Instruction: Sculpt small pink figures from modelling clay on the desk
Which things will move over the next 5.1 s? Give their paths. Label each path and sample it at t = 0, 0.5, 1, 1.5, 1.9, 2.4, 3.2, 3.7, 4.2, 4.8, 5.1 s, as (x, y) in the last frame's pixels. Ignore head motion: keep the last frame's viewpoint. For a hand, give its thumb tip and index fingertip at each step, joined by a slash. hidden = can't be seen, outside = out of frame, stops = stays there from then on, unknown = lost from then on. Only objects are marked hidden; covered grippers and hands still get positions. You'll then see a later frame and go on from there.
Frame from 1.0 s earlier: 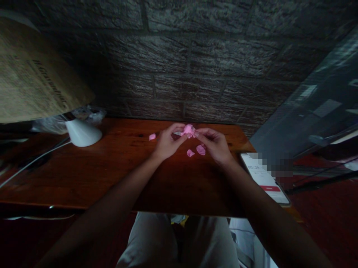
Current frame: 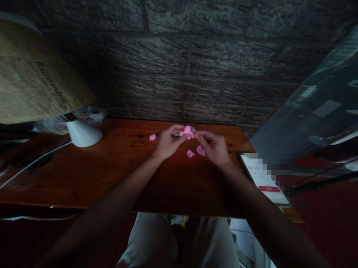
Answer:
right hand: (195, 135)/(192, 134) (193, 137)/(191, 132) (192, 141)/(189, 132) (193, 141)/(188, 136) (196, 140)/(189, 138) (194, 142)/(187, 138) (196, 137)/(194, 133) (196, 134)/(193, 132) stops

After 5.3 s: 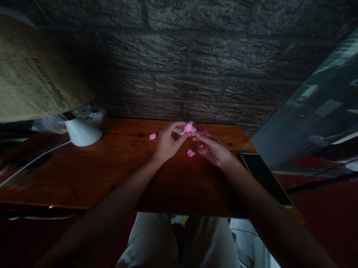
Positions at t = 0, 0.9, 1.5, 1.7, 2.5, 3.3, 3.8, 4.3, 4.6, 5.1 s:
pink clay figure: (189, 128) (191, 131) (191, 132) (191, 130) (189, 130) (188, 128) (190, 130) (177, 123) (186, 130) (186, 131)
left hand: (189, 133)/(188, 126) (189, 135)/(190, 128) (190, 136)/(191, 130) (190, 136)/(191, 130) (188, 133)/(187, 127) (188, 132)/(187, 127) (189, 134)/(188, 128) (178, 125)/(175, 120) (187, 133)/(184, 125) (185, 134)/(184, 127)

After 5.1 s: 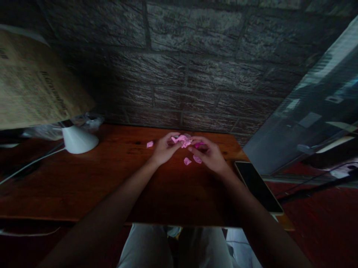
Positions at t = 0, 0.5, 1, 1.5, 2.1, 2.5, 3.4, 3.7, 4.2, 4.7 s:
right hand: (189, 149)/(188, 141) (189, 148)/(187, 144) (188, 150)/(186, 144) (188, 149)/(186, 145) (216, 162)/(222, 150) (192, 151)/(192, 136) (188, 147)/(184, 144) (189, 147)/(184, 146) (190, 147)/(184, 145) (190, 147)/(188, 140)

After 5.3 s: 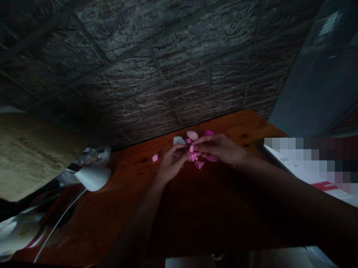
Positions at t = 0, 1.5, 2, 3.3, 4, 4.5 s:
right hand: (193, 149)/(189, 147) (192, 151)/(188, 151) (191, 151)/(191, 150) (192, 151)/(188, 151) (191, 154)/(187, 151) (192, 155)/(187, 155)

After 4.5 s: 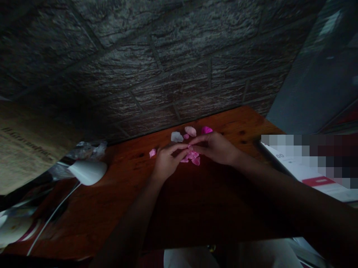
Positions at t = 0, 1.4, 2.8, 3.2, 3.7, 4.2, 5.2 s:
right hand: (189, 150)/(185, 150) (187, 146)/(189, 150) (189, 144)/(186, 142) (189, 145)/(187, 144) (189, 143)/(186, 142) stops

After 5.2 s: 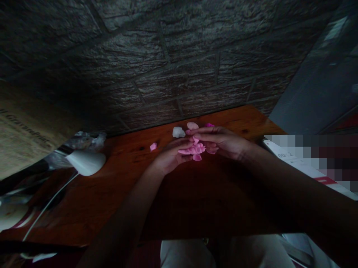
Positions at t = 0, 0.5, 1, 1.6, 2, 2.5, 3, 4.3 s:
pink clay figure: (194, 150) (194, 151) (194, 151) (194, 151) (195, 151) (193, 149) (185, 141) (189, 133)
left hand: (194, 143)/(196, 141) (195, 144)/(196, 142) (195, 144)/(196, 142) (195, 146)/(195, 142) (196, 145)/(196, 142) (194, 143)/(194, 141) (185, 138)/(184, 136) (184, 138)/(185, 134)
right hand: (194, 138)/(188, 136) (194, 140)/(187, 136) (194, 141)/(188, 136) (194, 142)/(187, 135) (193, 142)/(188, 134) (197, 126)/(192, 128) (189, 147)/(185, 137) (189, 139)/(189, 138)

